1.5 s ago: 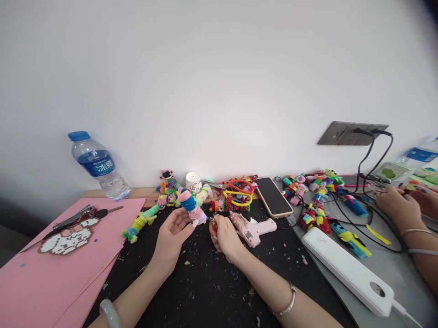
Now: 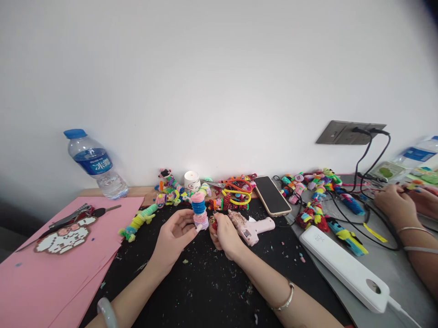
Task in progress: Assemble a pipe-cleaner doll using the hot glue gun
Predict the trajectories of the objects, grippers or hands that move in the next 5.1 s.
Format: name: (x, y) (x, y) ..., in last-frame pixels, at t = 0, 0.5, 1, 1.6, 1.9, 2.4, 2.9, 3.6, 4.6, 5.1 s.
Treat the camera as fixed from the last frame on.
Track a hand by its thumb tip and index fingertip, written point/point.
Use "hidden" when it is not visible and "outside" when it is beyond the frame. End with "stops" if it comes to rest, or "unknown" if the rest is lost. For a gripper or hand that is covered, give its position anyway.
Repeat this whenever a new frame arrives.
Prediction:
pink and blue pipe-cleaner doll: (199, 210) (200, 210) (199, 210) (195, 208) (196, 208) (194, 207) (189, 206) stops
left hand: (199, 226)/(195, 213) (200, 227)/(196, 214) (198, 227)/(194, 213) (196, 224)/(191, 210) (196, 224)/(191, 211) (195, 223)/(190, 211) stops

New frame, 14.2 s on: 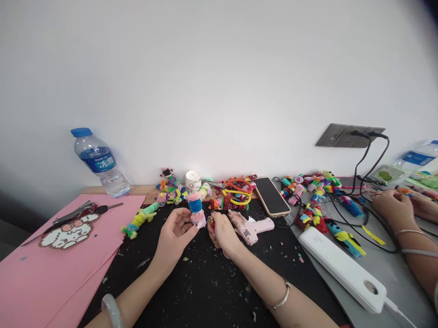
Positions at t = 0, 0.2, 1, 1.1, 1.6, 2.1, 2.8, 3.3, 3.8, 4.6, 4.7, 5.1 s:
right hand: (213, 215)/(214, 228) (213, 215)/(213, 228) (213, 215)/(214, 229) (213, 215)/(214, 228) (215, 207)/(214, 228) (214, 212)/(214, 227) (215, 206)/(214, 228) (213, 212)/(213, 226) (213, 213)/(214, 228) (213, 213)/(214, 228) (213, 213)/(214, 227) (214, 208)/(215, 229)

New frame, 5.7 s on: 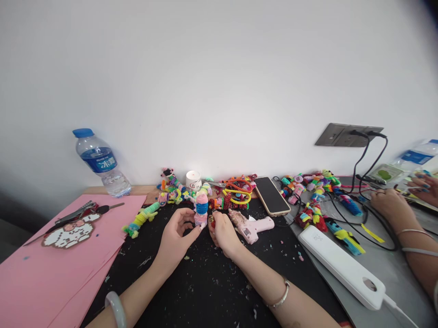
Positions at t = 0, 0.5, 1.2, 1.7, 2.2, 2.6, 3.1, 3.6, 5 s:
pink and blue pipe-cleaner doll: (201, 210) (201, 210) (201, 209) (202, 210) (202, 211) (202, 210) (194, 204) stops
small red lighter: (212, 223) (212, 222) (212, 223) (213, 222) (213, 223) (213, 222) (217, 217) stops
left hand: (200, 225)/(195, 214) (200, 225)/(195, 214) (200, 226)/(195, 215) (200, 225)/(195, 214) (200, 226)/(195, 216) (200, 225)/(195, 214) (196, 217)/(194, 208) stops
right hand: (213, 213)/(213, 227) (214, 208)/(214, 228) (212, 214)/(211, 228) (215, 212)/(213, 226) (214, 213)/(212, 228) (215, 210)/(214, 228) (219, 206)/(215, 227) (209, 220)/(209, 216) (207, 221)/(208, 218)

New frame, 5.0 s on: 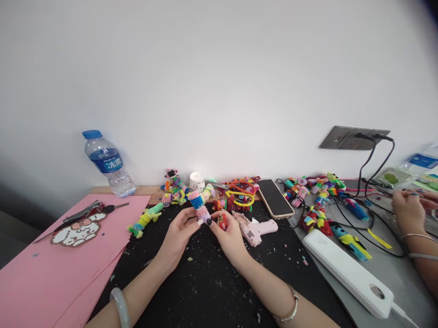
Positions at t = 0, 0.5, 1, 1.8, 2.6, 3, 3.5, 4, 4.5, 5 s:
small red lighter: (222, 221) (221, 223) (222, 226) (213, 225) (214, 225) (213, 225) (213, 226) (215, 223) stops
left hand: (201, 220)/(201, 210) (203, 221)/(199, 210) (203, 221)/(199, 210) (200, 220)/(194, 209) (198, 220)/(192, 209) (199, 219)/(192, 211) (199, 219)/(192, 210) (199, 220)/(193, 208) (200, 219)/(192, 204) (200, 218)/(192, 203)
right hand: (211, 222)/(211, 219) (209, 224)/(210, 220) (222, 212)/(216, 235) (215, 212)/(215, 232) (215, 212)/(215, 231) (215, 211)/(215, 231) (214, 216)/(214, 231) (217, 209)/(216, 231) (216, 212)/(216, 230) (215, 208)/(217, 231)

